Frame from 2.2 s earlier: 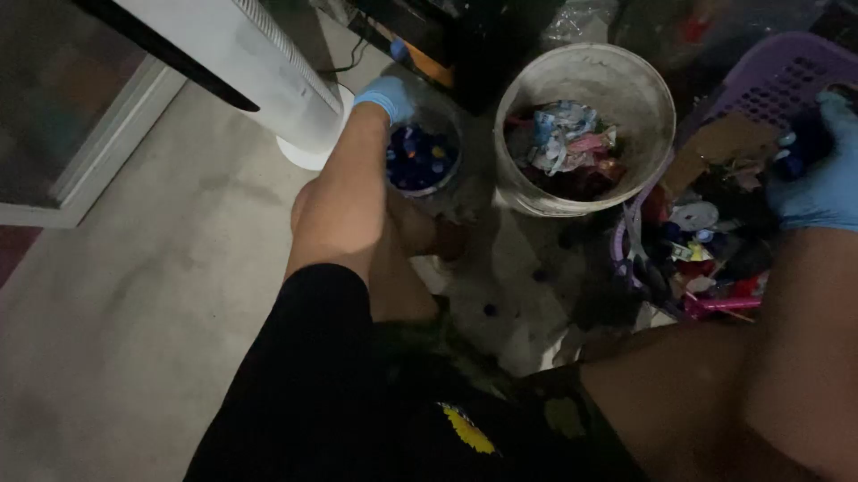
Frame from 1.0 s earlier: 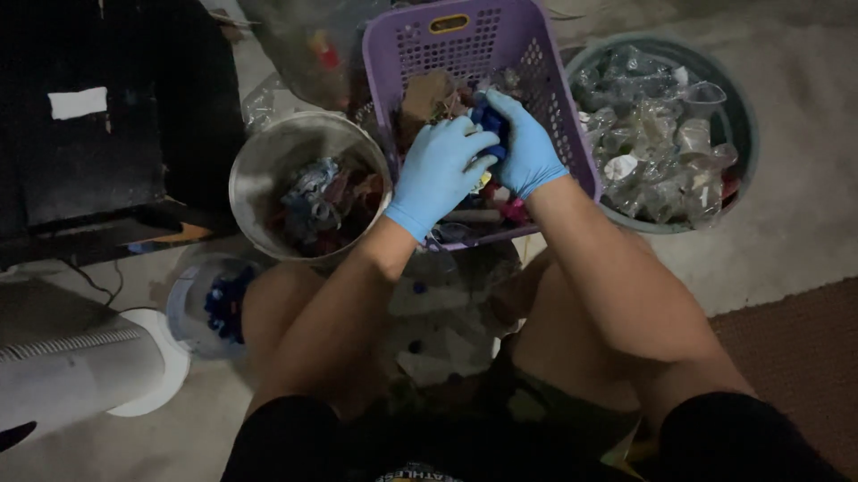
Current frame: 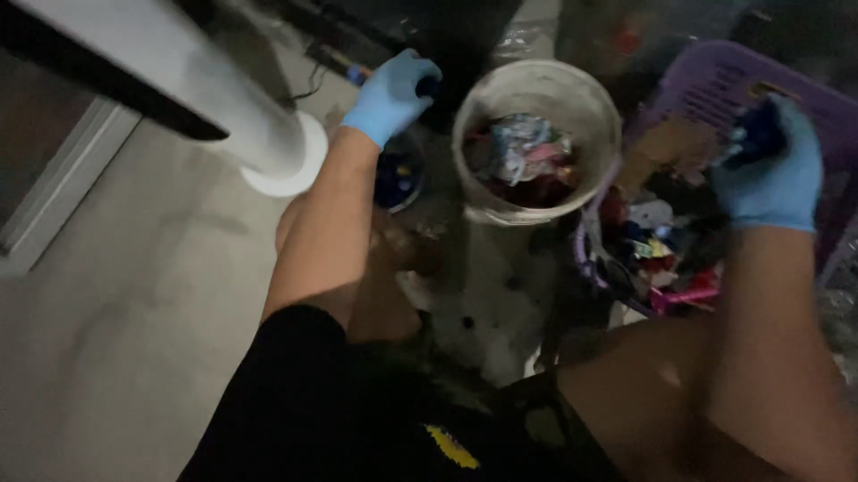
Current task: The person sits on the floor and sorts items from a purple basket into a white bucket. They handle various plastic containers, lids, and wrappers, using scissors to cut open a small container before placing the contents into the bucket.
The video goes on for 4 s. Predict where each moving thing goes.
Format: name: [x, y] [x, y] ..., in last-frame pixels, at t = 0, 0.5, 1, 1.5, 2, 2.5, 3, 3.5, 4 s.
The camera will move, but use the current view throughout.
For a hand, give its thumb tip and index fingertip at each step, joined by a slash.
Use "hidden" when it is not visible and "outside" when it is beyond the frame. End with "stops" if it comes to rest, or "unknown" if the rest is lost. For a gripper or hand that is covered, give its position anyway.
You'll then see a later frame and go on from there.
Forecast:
handful of blue bottle caps: [757, 134] [747, 128] [723, 142] [730, 204] [744, 228] [743, 202] [715, 148] [693, 145] [701, 161]
blue bottle cap: hidden hidden hidden hidden [771, 198] [707, 127] [450, 102] hidden hidden
left hand: [429, 97]/[438, 73] [394, 119]/[394, 105] [549, 126]/[541, 103] [737, 214]/[763, 172] [775, 214]/[794, 195] [709, 143]/[726, 117] [455, 116]/[454, 113] [369, 143]/[372, 129] [603, 126]/[608, 104]
right hand: [768, 102]/[738, 79] [762, 97]/[743, 103] [738, 120]/[724, 117] [748, 178]/[743, 177] [778, 195]/[760, 211] [772, 171]/[741, 172] [740, 115]/[714, 122] [706, 116]/[687, 122] [724, 126]/[692, 136]

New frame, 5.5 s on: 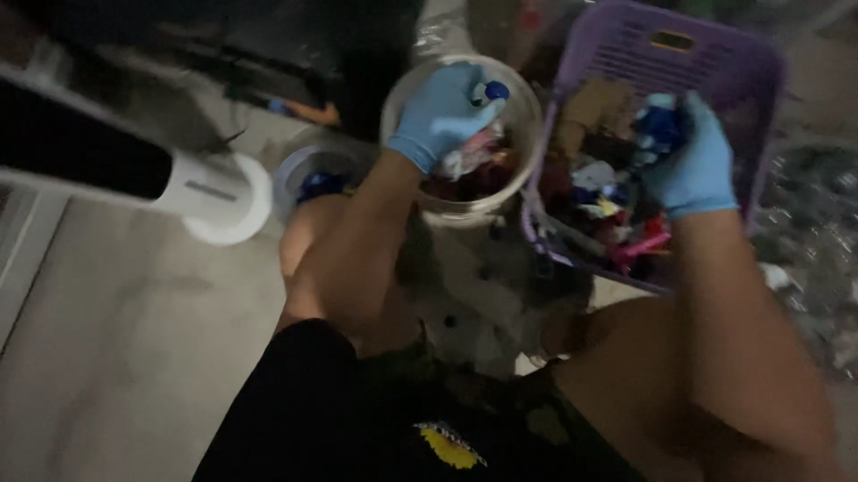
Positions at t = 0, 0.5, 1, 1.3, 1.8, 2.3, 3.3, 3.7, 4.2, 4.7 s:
handful of blue bottle caps: [664, 129] [608, 102] [620, 110] [611, 135] [628, 203] [630, 204] [642, 157] [642, 170] [662, 164] [639, 127]
small brown scrap: hidden hidden hidden hidden [666, 170] [641, 159] hidden hidden hidden hidden
blue bottle cap: hidden hidden hidden hidden hidden hidden hidden hidden [629, 147] [398, 104]
left hand: [498, 99]/[477, 101] [308, 157]/[296, 142] [350, 121]/[328, 105] [515, 138]/[518, 107] [659, 162]/[668, 154] [640, 153]/[643, 147] [546, 119]/[540, 112] [624, 181]/[651, 150] [615, 159]/[652, 127] [413, 121]/[419, 91]
right hand: [687, 96]/[656, 103] [623, 71]/[596, 82] [636, 78]/[615, 85] [631, 97]/[601, 109] [645, 170]/[634, 178] [619, 175]/[615, 193] [661, 113]/[630, 135] [665, 128]/[642, 144] [684, 122]/[652, 133] [654, 89]/[629, 101]

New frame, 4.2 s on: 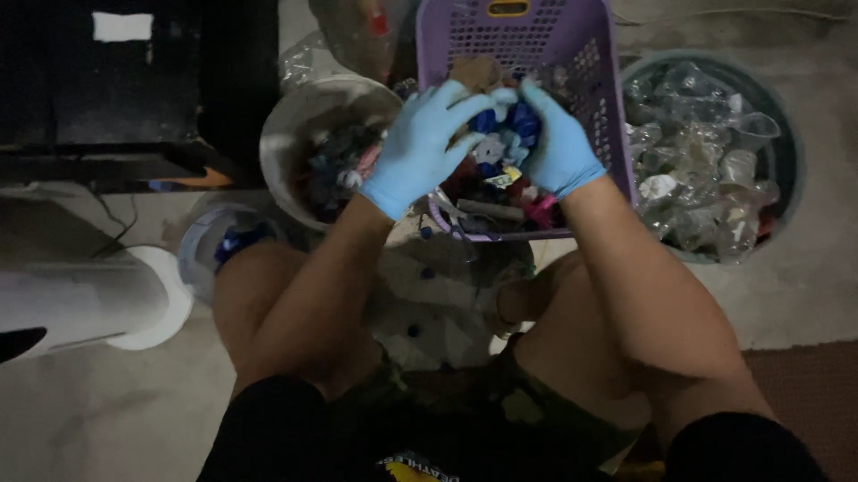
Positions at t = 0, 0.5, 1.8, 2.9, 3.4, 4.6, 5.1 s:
handful of blue bottle caps: [520, 125] [487, 98] [465, 116] [529, 115] [487, 84] [463, 113] [482, 169]
blue bottle cap: [483, 120] [254, 150] hidden hidden hidden hidden hidden
blue bottle cap: hidden hidden hidden [511, 134] [289, 155] hidden hidden
left hand: [477, 134]/[493, 97] [277, 161]/[269, 131] [442, 142]/[437, 106] [503, 134]/[511, 128] [286, 153]/[288, 141] [289, 168]/[292, 161] [441, 133]/[451, 112]
right hand: [523, 82]/[501, 100] [486, 61]/[469, 78] [464, 81]/[447, 97] [536, 80]/[523, 97] [494, 47]/[477, 64] [453, 76]/[449, 96] [462, 145]/[465, 156]

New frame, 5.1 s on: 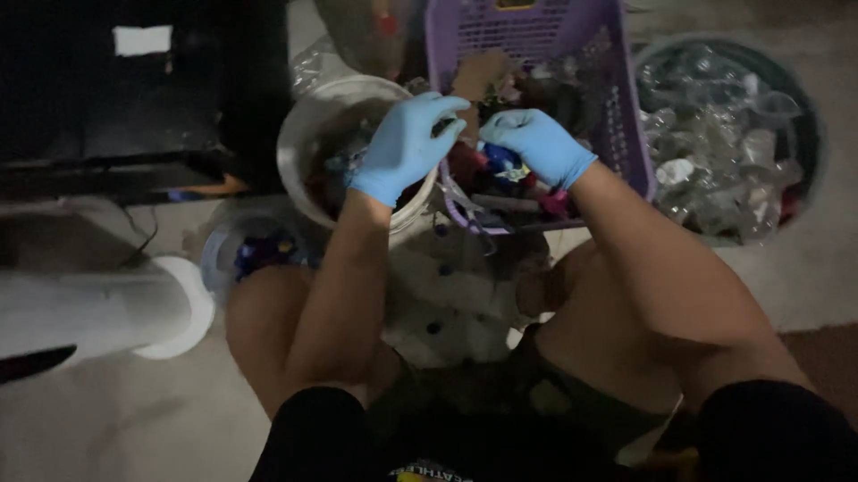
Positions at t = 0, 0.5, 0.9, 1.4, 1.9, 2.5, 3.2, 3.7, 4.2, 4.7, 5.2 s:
handful of blue bottle caps: [500, 157] [500, 161] [500, 165] hidden hidden [488, 132] [509, 117] [525, 105] [475, 93] [481, 95] [477, 114]
blue bottle cap: hidden hidden hidden hidden hidden hidden [532, 124] [440, 96] [238, 200] hidden hidden
left hand: [460, 122]/[468, 101] [519, 151]/[521, 142] [454, 129]/[453, 125] [240, 172]/[238, 179] [224, 222]/[215, 219] [366, 132]/[358, 127] [542, 140]/[536, 100] [446, 110]/[443, 78] [247, 205]/[238, 196] [243, 240]/[238, 225] [359, 137]/[350, 122]
right hand: [480, 134]/[483, 145] [496, 166]/[512, 169] [478, 149]/[483, 142] [451, 134]/[455, 131] [447, 131]/[449, 125] [462, 112]/[457, 118] [539, 102]/[526, 103] [514, 72]/[496, 82] [478, 98]/[447, 88] [478, 102]/[464, 93] [468, 77]/[446, 97]

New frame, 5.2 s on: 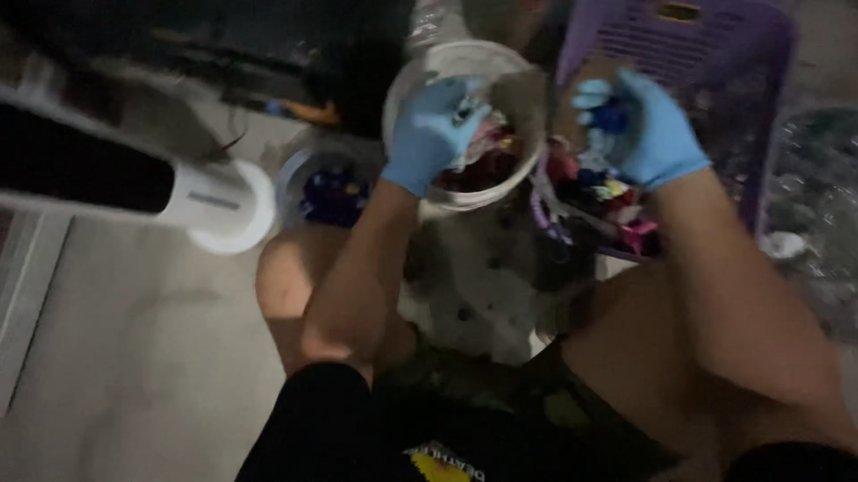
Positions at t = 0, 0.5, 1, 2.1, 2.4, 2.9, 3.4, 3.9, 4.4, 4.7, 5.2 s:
handful of blue bottle caps: [610, 118] [652, 133] [663, 127] [620, 93] [608, 96] [590, 102] hidden hidden hidden hidden hidden
blue bottle cap: hidden hidden hidden hidden hidden hidden [624, 123] [580, 104] [324, 124] hidden hidden
left hand: [483, 105]/[479, 86] [648, 144]/[663, 114] [650, 130]/[672, 105] [336, 141]/[340, 126] [332, 162]/[321, 158] [410, 133]/[418, 96] [628, 139]/[639, 102] [585, 114]/[598, 85] [339, 133]/[326, 117] [306, 170]/[291, 170] [356, 131]/[344, 132]
right hand: [617, 77]/[584, 91] [681, 99]/[661, 105] [688, 96]/[674, 101] [618, 49]/[620, 86] [607, 57]/[607, 88] [602, 65]/[578, 86] [671, 91]/[637, 89] [640, 129]/[649, 111] [604, 104]/[601, 96] [579, 109]/[589, 107] [599, 108]/[599, 96]

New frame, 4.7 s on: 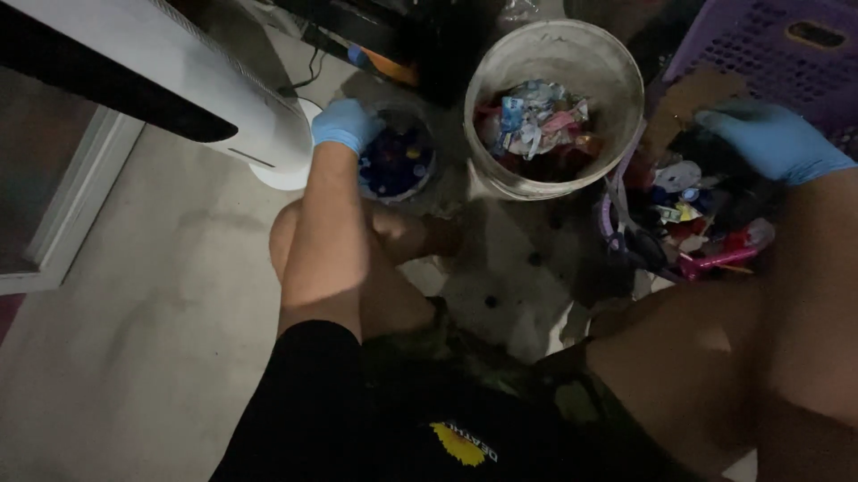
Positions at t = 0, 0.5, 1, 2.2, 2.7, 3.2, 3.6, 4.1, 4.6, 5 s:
small yellow-labelled plastic bottle: [680, 212] [680, 212] [680, 212] hidden [725, 192] [781, 169] [749, 156] [775, 140] [769, 135] [676, 129]
left hand: [382, 120]/[366, 117] [442, 91]/[429, 89] [624, 130]/[610, 137] [632, 128]/[623, 142] [615, 159]/[597, 164] [756, 189]/[748, 124] [743, 218]/[747, 152] [669, 116]/[681, 111] [558, 89]/[567, 82] [702, 144]/[699, 128]
right hand: [693, 114]/[700, 114] [717, 117]/[716, 105] [850, 158]/[827, 164] [678, 209]/[680, 219] [750, 193]/[745, 196] [812, 173]/[834, 172] [792, 149]/[805, 138] [821, 141]/[829, 134] [817, 126]/[828, 135] [712, 120]/[720, 109]

